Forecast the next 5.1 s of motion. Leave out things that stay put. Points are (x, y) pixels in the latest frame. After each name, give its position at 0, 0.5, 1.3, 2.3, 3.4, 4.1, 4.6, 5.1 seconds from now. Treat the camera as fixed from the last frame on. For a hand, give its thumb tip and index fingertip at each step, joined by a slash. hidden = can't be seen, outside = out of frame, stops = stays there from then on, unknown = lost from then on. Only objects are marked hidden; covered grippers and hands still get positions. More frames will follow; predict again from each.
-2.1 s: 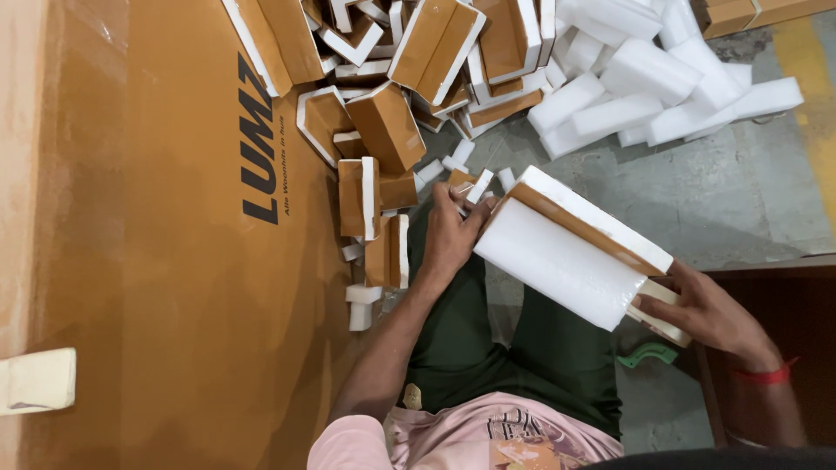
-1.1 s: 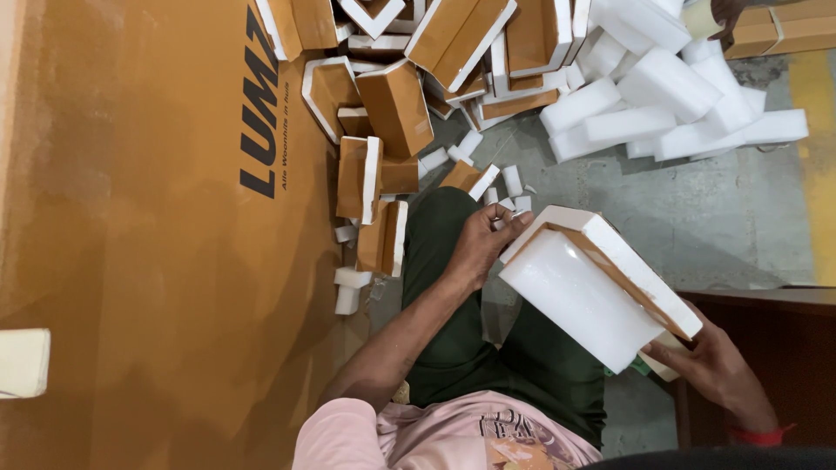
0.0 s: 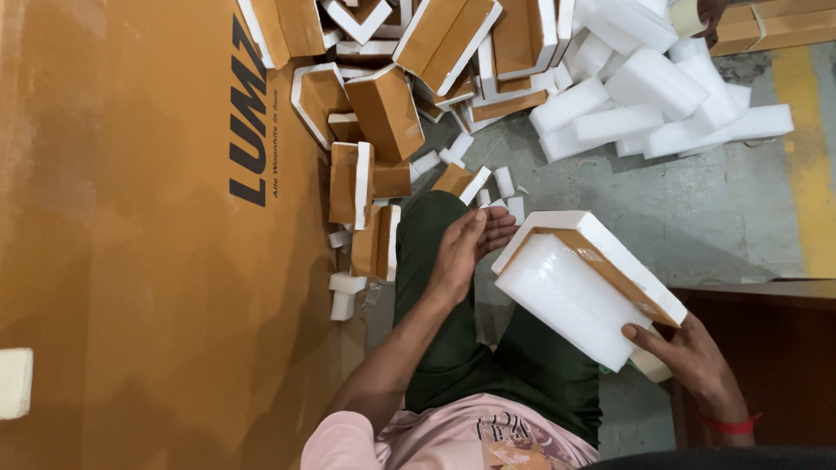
roll of clear tape: (650, 358) (649, 353) (647, 356) (643, 357) (689, 334) (662, 250) (650, 282) (630, 361)
cardboard corner protector with taped foam block: (588, 287) (588, 281) (579, 285) (553, 283) (650, 229) (600, 274) (594, 228) (600, 237)
left hand: (488, 222)/(509, 220) (547, 272)/(518, 215) (540, 255)/(514, 222) (525, 246)/(518, 211) (588, 308)/(580, 213) (593, 209)/(580, 200) (576, 186)/(554, 192) (568, 185)/(547, 193)
right hand: (628, 331)/(650, 309) (622, 351)/(645, 302) (614, 345)/(637, 303) (612, 335)/(603, 338) (721, 323)/(695, 294) (685, 221)/(673, 189) (671, 254)/(663, 244) (637, 342)/(615, 339)

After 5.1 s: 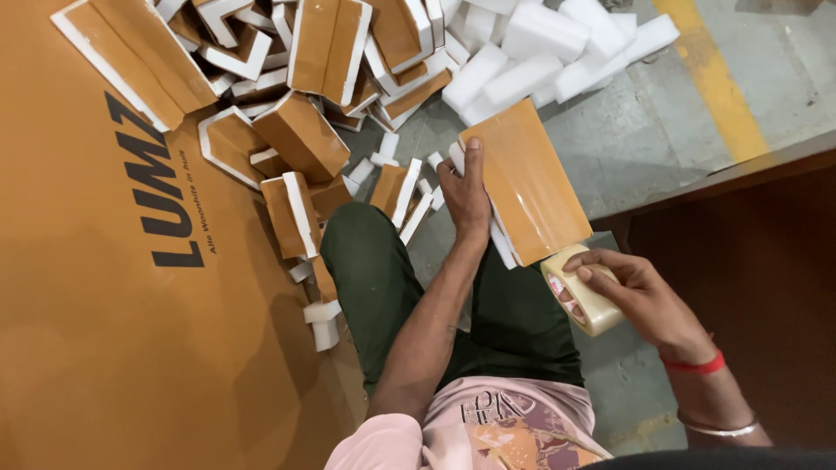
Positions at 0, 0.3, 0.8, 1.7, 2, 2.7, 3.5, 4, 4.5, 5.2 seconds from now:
roll of clear tape: (583, 290) (577, 288) (580, 283) (569, 280) (572, 294) (554, 326) (551, 333) (591, 300) (601, 265) (547, 255)
cardboard corner protector with taped foam block: (524, 183) (523, 185) (522, 186) (497, 164) (504, 166) (492, 156) (472, 161) (507, 159) (431, 225) hidden
left hand: (474, 145)/(465, 157) (466, 148)/(466, 159) (467, 149)/(442, 114) (569, 232)/(572, 219) (564, 249)/(568, 236) (557, 235)/(554, 234) (545, 231)/(547, 213) (517, 234)/(547, 212) (444, 226)/(419, 186) (326, 123)/(302, 116)
right hand: (582, 271)/(564, 274) (571, 270)/(554, 275) (558, 262)/(549, 267) (560, 253)/(560, 234) (559, 262)/(558, 247) (533, 342)/(522, 331) (537, 336)/(529, 333) (583, 280)/(573, 280) (602, 261)/(584, 258) (550, 243)/(536, 243)

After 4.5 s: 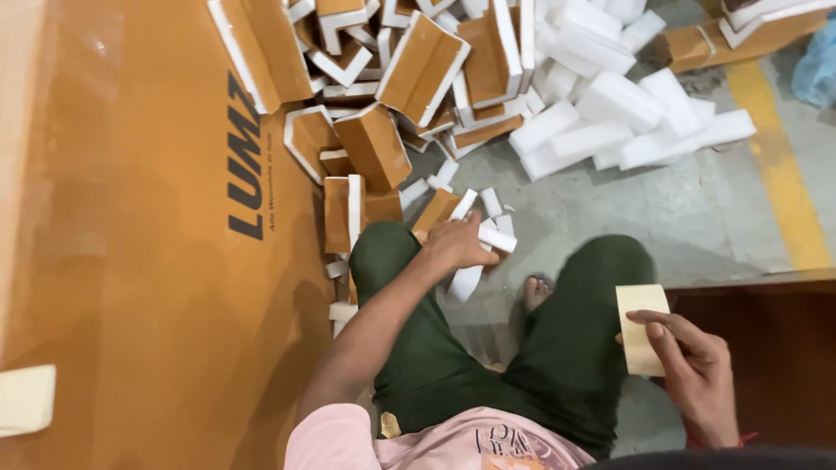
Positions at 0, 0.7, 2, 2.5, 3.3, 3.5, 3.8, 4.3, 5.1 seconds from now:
roll of clear tape: (644, 329) (588, 307) (614, 274) (644, 277) (632, 249) (629, 249) (628, 248) stops
foam-lined cardboard corner protector: (441, 211) (441, 211) (549, 218) (573, 242) (555, 271) (555, 270) (552, 270) (545, 276) (545, 277)
white foam block: (589, 138) (589, 138) (589, 138) (589, 138) (589, 138) (589, 138) (562, 152) (450, 188) hidden
white foam block: (620, 102) (620, 102) (620, 102) (620, 102) (620, 102) (620, 102) (620, 102) (620, 102) (568, 165)
white foam block: hidden hidden hidden hidden hidden hidden (588, 152) (577, 153) (591, 213)
left hand: (491, 254)/(475, 211) (406, 134)/(387, 122) (493, 207)/(510, 191) (474, 197)/(469, 187) (547, 181)/(555, 157) (543, 179)/(550, 159) (534, 196)/(544, 169) (552, 183)/(555, 153) (560, 150)/(550, 144)
right hand: (647, 325)/(628, 318) (595, 296)/(579, 293) (598, 233)/(601, 242) (601, 245)/(622, 261) (583, 260)/(610, 266) (580, 258)/(606, 266) (579, 257)/(605, 264) (577, 264)/(599, 266) (581, 264)/(594, 267)

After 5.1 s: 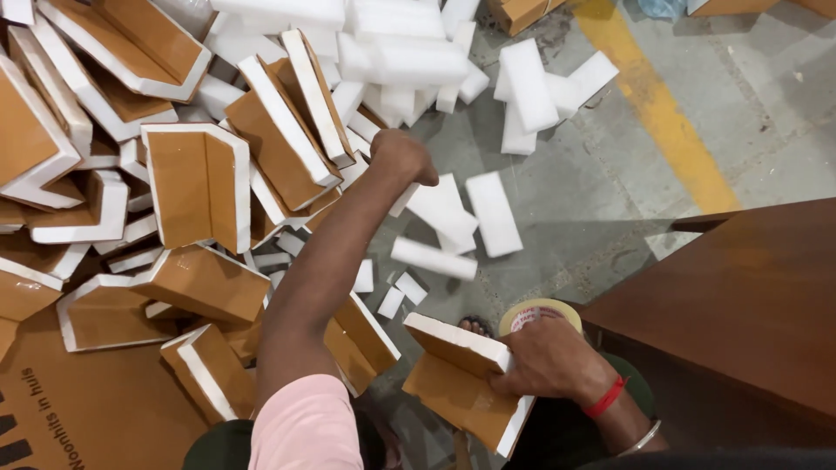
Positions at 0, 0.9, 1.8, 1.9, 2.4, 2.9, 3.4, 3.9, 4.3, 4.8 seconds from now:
roll of clear tape: (539, 326) (542, 318) (559, 329) (566, 326) (466, 390) (508, 442) (536, 468) (467, 457) outside outside
foam-lined cardboard corner protector: (466, 381) (466, 365) (474, 380) (473, 367) (406, 414) outside outside outside outside outside
white foam block: hidden hidden (364, 202) (353, 225) outside outside outside outside outside outside
white foam block: (528, 85) (462, 167) hidden hidden hidden hidden hidden hidden hidden hidden
left hand: (426, 180)/(412, 169) (488, 151)/(481, 134) (334, 296)/(321, 268) (310, 313)/(291, 270) outside outside outside outside outside outside
right hand: (498, 383)/(515, 363) (504, 380)/(510, 358) (505, 381)/(540, 359) (508, 375)/(539, 349) (468, 452)/(460, 409) outside/(500, 457) outside outside outside/(526, 449) outside/(537, 458)

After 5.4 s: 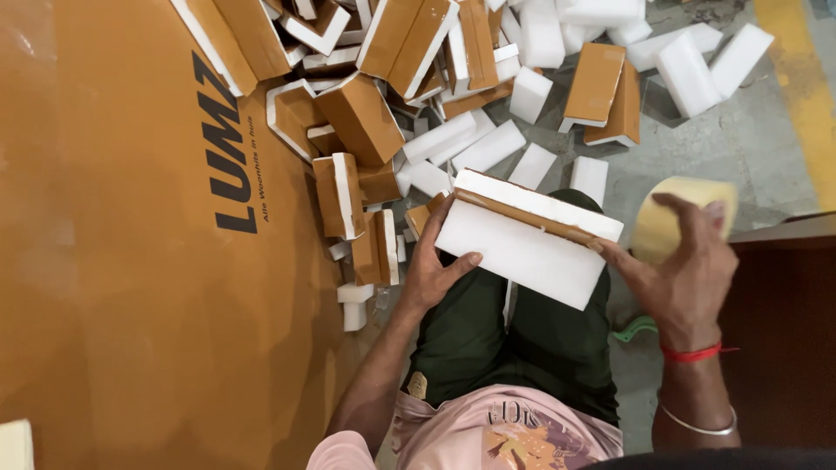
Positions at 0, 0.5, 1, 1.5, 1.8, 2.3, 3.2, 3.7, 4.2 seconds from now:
roll of clear tape: (683, 222) (601, 165) (597, 167) (598, 166) (596, 166) (598, 166) (602, 167) (599, 169) (615, 162)
foam-lined cardboard corner protector: (536, 219) (516, 213) (517, 206) (513, 207) (513, 205) (518, 204) (519, 206) (518, 203) (537, 231)
white foam block: (521, 255) (516, 254) (516, 254) (515, 255) (516, 254) (519, 255) (521, 258) (522, 257) (532, 272)
left hand: (481, 255)/(453, 197) (483, 256)/(451, 199) (451, 175)/(456, 166) (450, 178)/(445, 195) (463, 167)/(457, 186) (491, 153)/(479, 168) (496, 208)/(503, 174) (482, 227)/(489, 162) (474, 246)/(473, 130)
right hand: (590, 247)/(649, 206) (515, 255)/(561, 161) (517, 258)/(558, 167) (517, 257)/(558, 168) (515, 257)/(555, 174) (515, 256)/(552, 178) (517, 257)/(554, 181) (518, 255)/(554, 179) (568, 218)/(600, 149)

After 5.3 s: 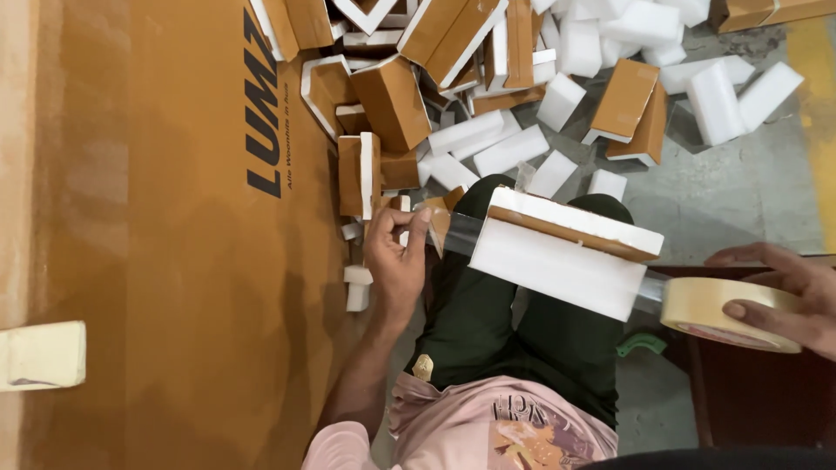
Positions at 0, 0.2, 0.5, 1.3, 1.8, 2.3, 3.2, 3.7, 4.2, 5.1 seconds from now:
roll of clear tape: (731, 315) (720, 312) (708, 310) (675, 305) (680, 310) (687, 317) (683, 320) (672, 317) (664, 312) (687, 284)
foam-lined cardboard corner protector: (573, 231) (573, 231) (573, 231) (580, 230) (594, 230) (603, 234) (608, 242) (596, 224) (594, 221) (621, 181)
white foam block: (558, 270) (558, 270) (558, 270) (560, 265) (571, 265) (579, 268) (584, 275) (577, 258) (574, 253) (615, 202)
left hand: (426, 216)/(419, 227) (441, 227)/(416, 228) (452, 220)/(419, 217) (486, 218)/(453, 207) (492, 208)/(470, 205) (502, 214)/(501, 216) (531, 246)/(508, 207) (544, 231)/(503, 198) (570, 293)/(594, 253) (585, 250)/(600, 185)
right hand: (721, 303)/(718, 266) (709, 305)/(708, 265) (703, 301)/(701, 263) (646, 296)/(669, 236) (661, 305)/(671, 239) (670, 314)/(681, 250) (654, 312)/(678, 253) (640, 306)/(665, 244) (630, 294)/(654, 240) (692, 273)/(685, 235)

